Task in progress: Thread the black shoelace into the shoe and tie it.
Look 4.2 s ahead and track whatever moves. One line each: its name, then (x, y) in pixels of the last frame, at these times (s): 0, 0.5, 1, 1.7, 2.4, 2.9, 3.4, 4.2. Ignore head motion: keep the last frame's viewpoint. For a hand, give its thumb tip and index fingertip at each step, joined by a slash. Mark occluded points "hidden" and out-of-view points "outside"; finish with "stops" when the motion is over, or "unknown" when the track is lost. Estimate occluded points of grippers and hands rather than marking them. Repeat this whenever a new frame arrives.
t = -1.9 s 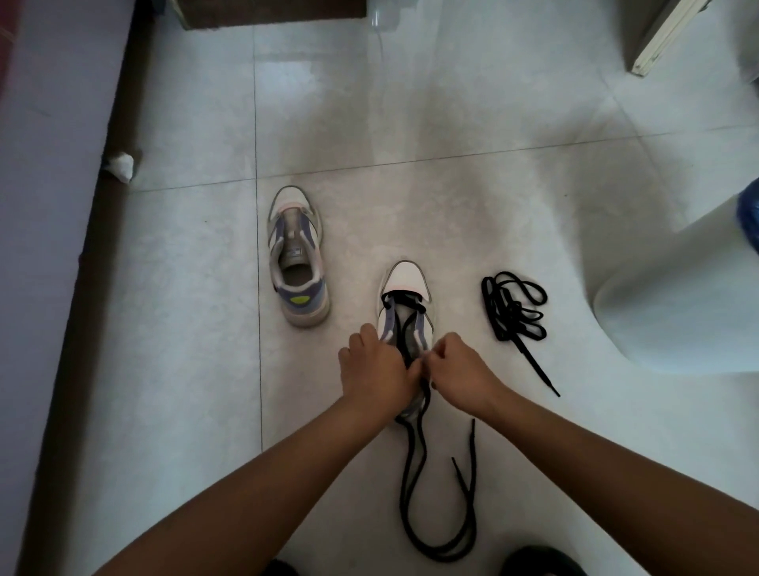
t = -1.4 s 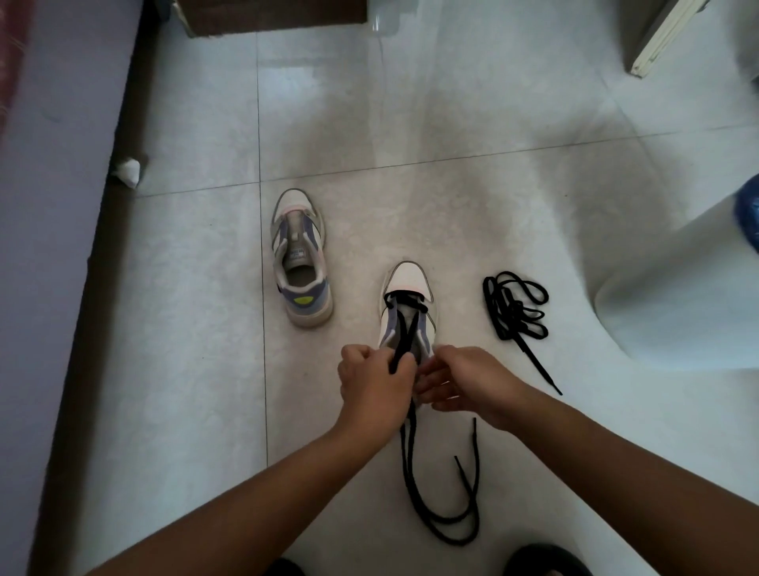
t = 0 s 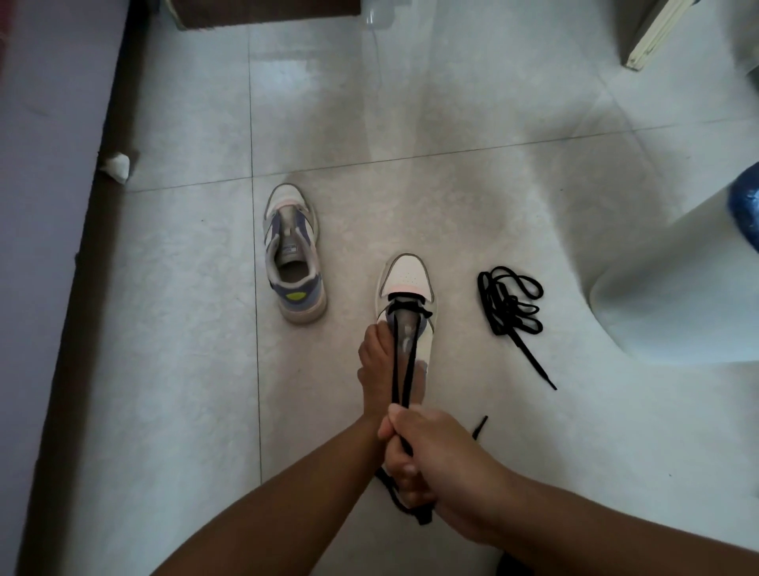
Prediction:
white and purple sneaker: (404, 338) (402, 402) (402, 404) (402, 406) (407, 407) stops
black shoelace: (403, 406) (437, 454) (438, 455) (439, 455) (442, 455) (442, 458) (420, 451) (428, 439)
left hand: (418, 360)/(389, 327) (385, 388)/(379, 362) (407, 361)/(407, 346) (397, 371)/(392, 370) (401, 376)/(394, 373) (409, 383)/(410, 384) (420, 446)/(366, 379) (437, 467)/(363, 396)
right hand: (389, 407)/(379, 444) (420, 376)/(420, 372) (422, 363)/(418, 367) (413, 382)/(418, 371) (421, 373)/(420, 370) (424, 366)/(419, 366) (411, 438)/(427, 414) (416, 433)/(429, 464)

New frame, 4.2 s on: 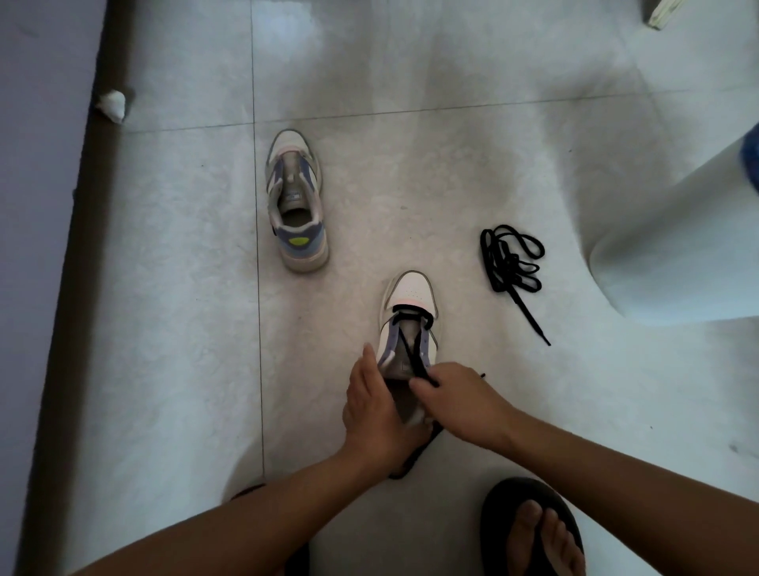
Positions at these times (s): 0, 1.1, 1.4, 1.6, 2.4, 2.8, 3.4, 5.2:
black shoelace: (425, 382) (437, 410) (437, 409) (435, 410) (432, 415) (416, 413) (419, 416) hidden
left hand: (432, 407)/(363, 340) (384, 334)/(391, 316) (413, 309)/(408, 300) (406, 305)/(405, 301) (378, 358)/(380, 374) (413, 363)/(418, 389) (412, 419)/(417, 430) unknown
right hand: (414, 373)/(425, 400) (444, 312)/(439, 317) (421, 314)/(422, 314) (425, 318)/(421, 311) (419, 405)/(429, 382) (412, 388)/(404, 404) (413, 348)/(399, 361) unknown

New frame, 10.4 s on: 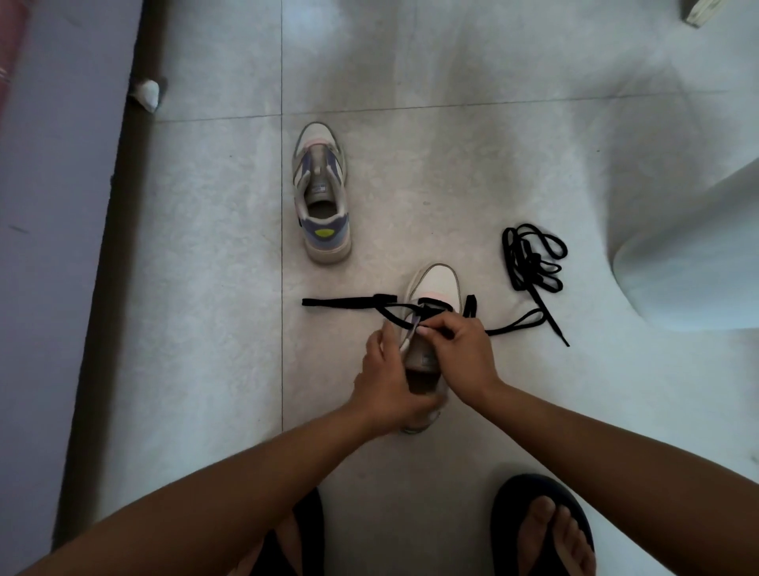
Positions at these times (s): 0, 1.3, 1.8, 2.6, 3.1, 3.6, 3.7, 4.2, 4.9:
white and purple sneaker: (425, 349) (418, 276) (418, 276) (416, 274) (415, 277) (415, 307) (416, 308) (416, 308) (421, 313)
black shoelace: (427, 314) (423, 323) (418, 329) (418, 295) (406, 344) (433, 374) stops
left hand: (444, 394)/(396, 325) (383, 278)/(390, 295) (438, 341)/(439, 382) (432, 288)/(390, 265) (440, 295)/(392, 274) (401, 274)/(401, 265) (410, 278)/(408, 270) (399, 273)/(394, 286) (420, 280)/(419, 275)
right hand: (420, 326)/(417, 328) (433, 452)/(421, 447) (463, 284)/(438, 297) (402, 342)/(389, 366) (392, 411)/(406, 407) (420, 279)/(424, 273) (421, 277)/(424, 272) (446, 292)/(436, 280) (438, 285)/(445, 289)

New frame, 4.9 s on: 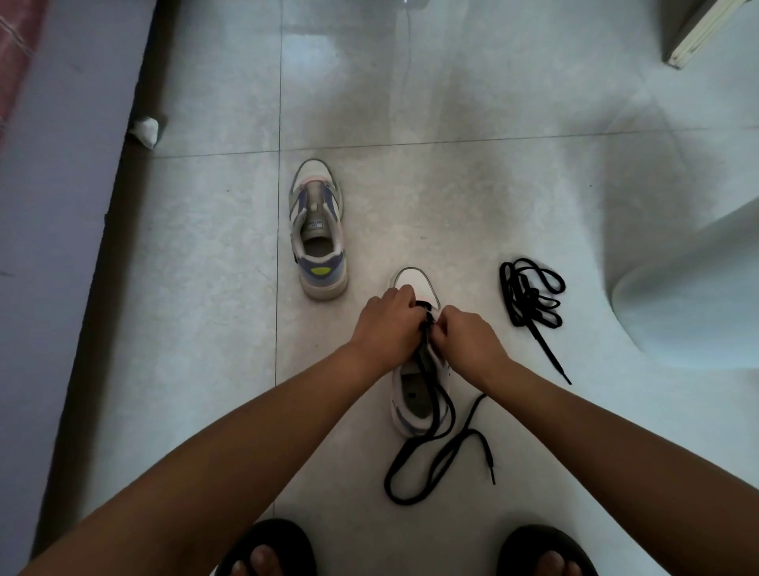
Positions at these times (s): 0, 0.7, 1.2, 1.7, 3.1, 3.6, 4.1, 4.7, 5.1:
white and purple sneaker: (419, 353) (420, 353) (418, 350) (416, 353) (413, 363) stops
black shoelace: (434, 422) (434, 421) (435, 419) (442, 398) (433, 408) stops
left hand: (418, 319)/(417, 312) (421, 319)/(416, 310) (377, 316)/(374, 300) (442, 391)/(386, 335) (403, 331)/(404, 324) (403, 319)/(404, 317) (402, 324)/(399, 321) (381, 352)/(395, 336) (385, 339)/(388, 339)
right hand: (436, 323)/(443, 327) (437, 332)/(436, 328) (426, 343)/(447, 335) (439, 387)/(447, 400) (414, 388)/(436, 364) (429, 395)/(437, 373) stops

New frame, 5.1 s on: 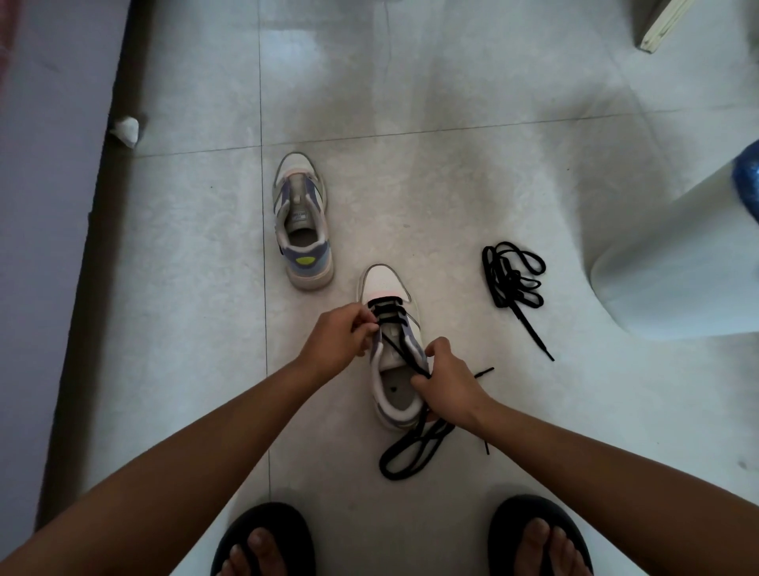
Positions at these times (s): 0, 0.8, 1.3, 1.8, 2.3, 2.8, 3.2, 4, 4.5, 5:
black shoelace: (423, 384) (423, 383) (423, 382) (421, 382) (415, 377) (416, 376) (406, 385) (418, 388) (407, 373) (389, 329)
left hand: (372, 324)/(374, 323) (371, 326)/(372, 320) (374, 323)/(371, 318) (367, 322)/(359, 327) (371, 325)/(366, 329) (375, 314)/(367, 317) (403, 404)/(357, 344) (406, 355)/(373, 309) (366, 379)/(359, 380) (265, 336)/(256, 340)
right hand: (414, 375)/(425, 358) (412, 372)/(424, 355) (411, 373)/(424, 355) (412, 374)/(423, 355) (400, 371)/(410, 373) (401, 369)/(409, 368) (398, 362)/(388, 382) (420, 384)/(409, 405) (450, 350)/(449, 381) (549, 320)/(545, 347)

